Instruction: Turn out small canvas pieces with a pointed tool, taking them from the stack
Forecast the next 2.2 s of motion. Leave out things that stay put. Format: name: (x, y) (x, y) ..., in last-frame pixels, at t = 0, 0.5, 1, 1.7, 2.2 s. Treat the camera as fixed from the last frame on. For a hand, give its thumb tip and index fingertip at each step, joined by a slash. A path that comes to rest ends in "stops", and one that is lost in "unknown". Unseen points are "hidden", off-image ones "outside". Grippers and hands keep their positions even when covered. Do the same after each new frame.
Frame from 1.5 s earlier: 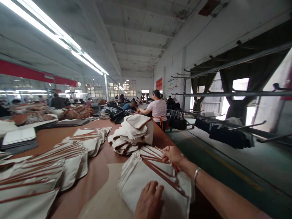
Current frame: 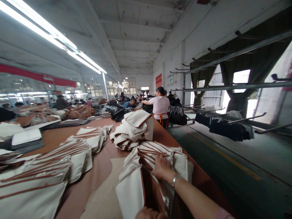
right hand: (156, 172)/(157, 159) (152, 170)/(153, 162) outside outside outside

